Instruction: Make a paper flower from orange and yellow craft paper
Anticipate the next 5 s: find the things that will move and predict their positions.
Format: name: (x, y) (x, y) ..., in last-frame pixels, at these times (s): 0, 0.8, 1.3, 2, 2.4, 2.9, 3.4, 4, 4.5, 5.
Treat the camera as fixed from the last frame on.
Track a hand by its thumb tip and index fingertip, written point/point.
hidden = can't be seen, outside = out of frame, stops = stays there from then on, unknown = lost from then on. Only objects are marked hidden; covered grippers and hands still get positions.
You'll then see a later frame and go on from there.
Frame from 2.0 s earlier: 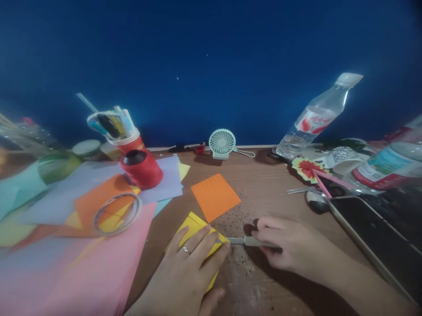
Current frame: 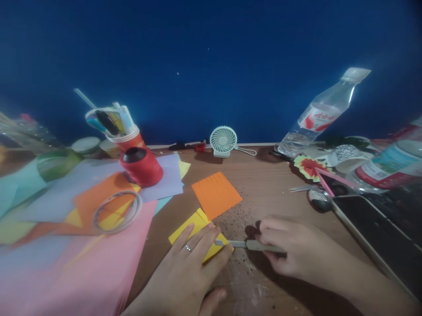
yellow paper square: (201, 244) (201, 241) (200, 240) (200, 238) (197, 237) (195, 240) (203, 244) (209, 258) (222, 264) (222, 261)
white-handled knife: (251, 245) (249, 245) (245, 240) (239, 235) (231, 229) (221, 216) (223, 192) stops
narrow yellow paper strip: hidden hidden hidden hidden hidden (203, 230) (221, 241) (249, 210) (247, 204) (247, 204)
left hand: (213, 284)/(232, 250) (209, 284)/(233, 252) (209, 286)/(233, 253) (216, 287)/(237, 253) (230, 295)/(236, 253) (232, 297)/(235, 253) (228, 298)/(246, 270) (231, 307)/(236, 261) (205, 268)/(215, 254) (198, 251)/(207, 221)
right hand: (272, 246)/(275, 254) (270, 245)/(272, 252) (266, 241)/(268, 249) (258, 237)/(258, 243) (248, 232)/(247, 237) (232, 218)/(232, 223) (225, 208)/(220, 197) (241, 211)/(234, 212) (239, 245)/(234, 238) (241, 241)/(234, 234)

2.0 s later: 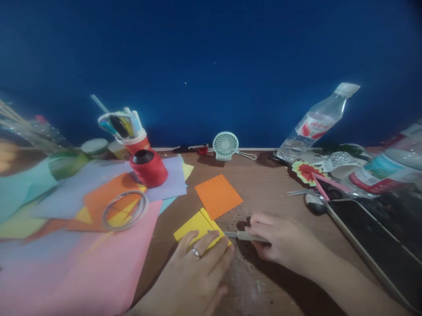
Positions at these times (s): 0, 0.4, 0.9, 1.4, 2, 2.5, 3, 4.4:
yellow paper square: (203, 236) (200, 235) (199, 238) (206, 242) (212, 255) (224, 261) stops
white-handled knife: (240, 235) (232, 229) (223, 217) (226, 194) stops
narrow yellow paper strip: hidden hidden (211, 225) (227, 234) (250, 208) (248, 203) stops
left hand: (218, 283)/(238, 250) (232, 289)/(238, 250) (233, 291)/(236, 251) (230, 291)/(247, 266) (233, 300)/(237, 258) (208, 264)/(218, 252) (201, 248)/(211, 220) (190, 264)/(202, 252)
right hand: (258, 237)/(258, 243) (249, 232)/(247, 237) (233, 218)/(233, 223) (227, 208)/(222, 198) (242, 211)/(236, 212) (240, 243)/(235, 237) (242, 240)/(236, 233) (219, 240)/(213, 239)

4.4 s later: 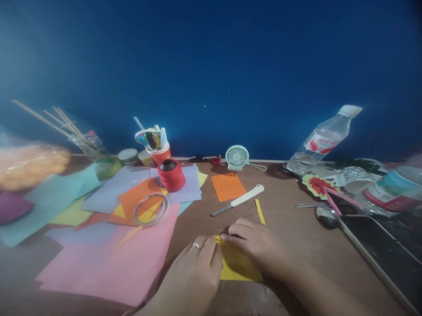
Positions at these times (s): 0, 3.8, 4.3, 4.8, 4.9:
yellow paper square: (235, 260) (234, 267) (232, 268) (232, 270) (231, 274)
right hand: (232, 240)/(226, 239) (241, 246)/(238, 251) (242, 245)/(256, 252) (230, 250)/(230, 249) (230, 252)/(232, 254)

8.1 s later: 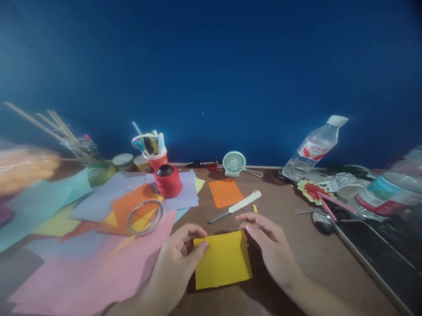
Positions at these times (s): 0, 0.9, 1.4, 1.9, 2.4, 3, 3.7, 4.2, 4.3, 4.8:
yellow paper square: (222, 259) (225, 264) (224, 290) (214, 290) (200, 254) (197, 253) (204, 258) (204, 261) stops
white-handled knife: (235, 207) (235, 207) (235, 207) (234, 216) (245, 208) (229, 239) (237, 242) (241, 249) (241, 249) (244, 252)
left hand: (205, 242)/(204, 239) (211, 246)/(209, 242) (213, 260)/(219, 266) (203, 266)/(217, 267) (191, 235)/(198, 239) (200, 240)/(208, 228) (201, 257)/(220, 241) (203, 261)/(224, 249) (202, 261)/(224, 249) (199, 269)/(224, 249)
right hand: (245, 224)/(237, 221) (237, 234)/(234, 244) (245, 228)/(237, 233) (254, 212)/(247, 209) (262, 218)/(253, 210) (248, 247)/(238, 238) (255, 251)/(243, 241) (257, 250)/(245, 248) (257, 251)/(249, 252) (262, 256)/(260, 262)

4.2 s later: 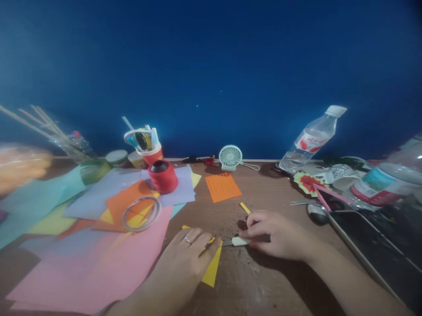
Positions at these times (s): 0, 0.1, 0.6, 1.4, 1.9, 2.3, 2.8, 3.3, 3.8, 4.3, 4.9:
left hand: (199, 254)/(220, 242) (198, 254)/(220, 242) (195, 262)/(220, 242) (197, 260)/(221, 240) (197, 257)/(221, 240) (197, 256)/(221, 240) (197, 256)/(217, 241) (199, 260)/(218, 242) (199, 258)/(217, 242) (202, 262)/(218, 244) (201, 265)/(219, 245)
right hand: (251, 242)/(241, 241) (252, 243)/(244, 245) (257, 247)/(255, 253) (260, 246)/(249, 249) (257, 245)/(253, 251) (258, 245)/(255, 251) (261, 243)/(252, 247) (257, 244)/(244, 245) (252, 243)/(237, 242) (261, 242)/(245, 243) (256, 242)/(243, 243)

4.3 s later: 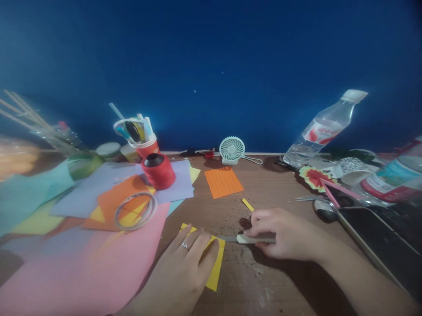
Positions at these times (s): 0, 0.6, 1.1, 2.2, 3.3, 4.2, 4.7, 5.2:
yellow paper square: (198, 256) (199, 256) (198, 256) (207, 257) (207, 258) (214, 265) stops
white-handled knife: (241, 239) (239, 238) (233, 238) (242, 242) (233, 238) (241, 248) stops
left hand: (201, 263)/(219, 243) (200, 266)/(219, 244) (199, 260)/(219, 245) (214, 262)/(218, 241) (214, 262)/(217, 243) (222, 275)/(227, 246) stops
right hand: (264, 242)/(248, 243) (259, 242)/(245, 242) (254, 241)/(240, 242) (262, 247)/(250, 249) (252, 242)/(241, 245) (267, 253)/(258, 257) (269, 253)/(263, 257) (268, 254)/(264, 258)

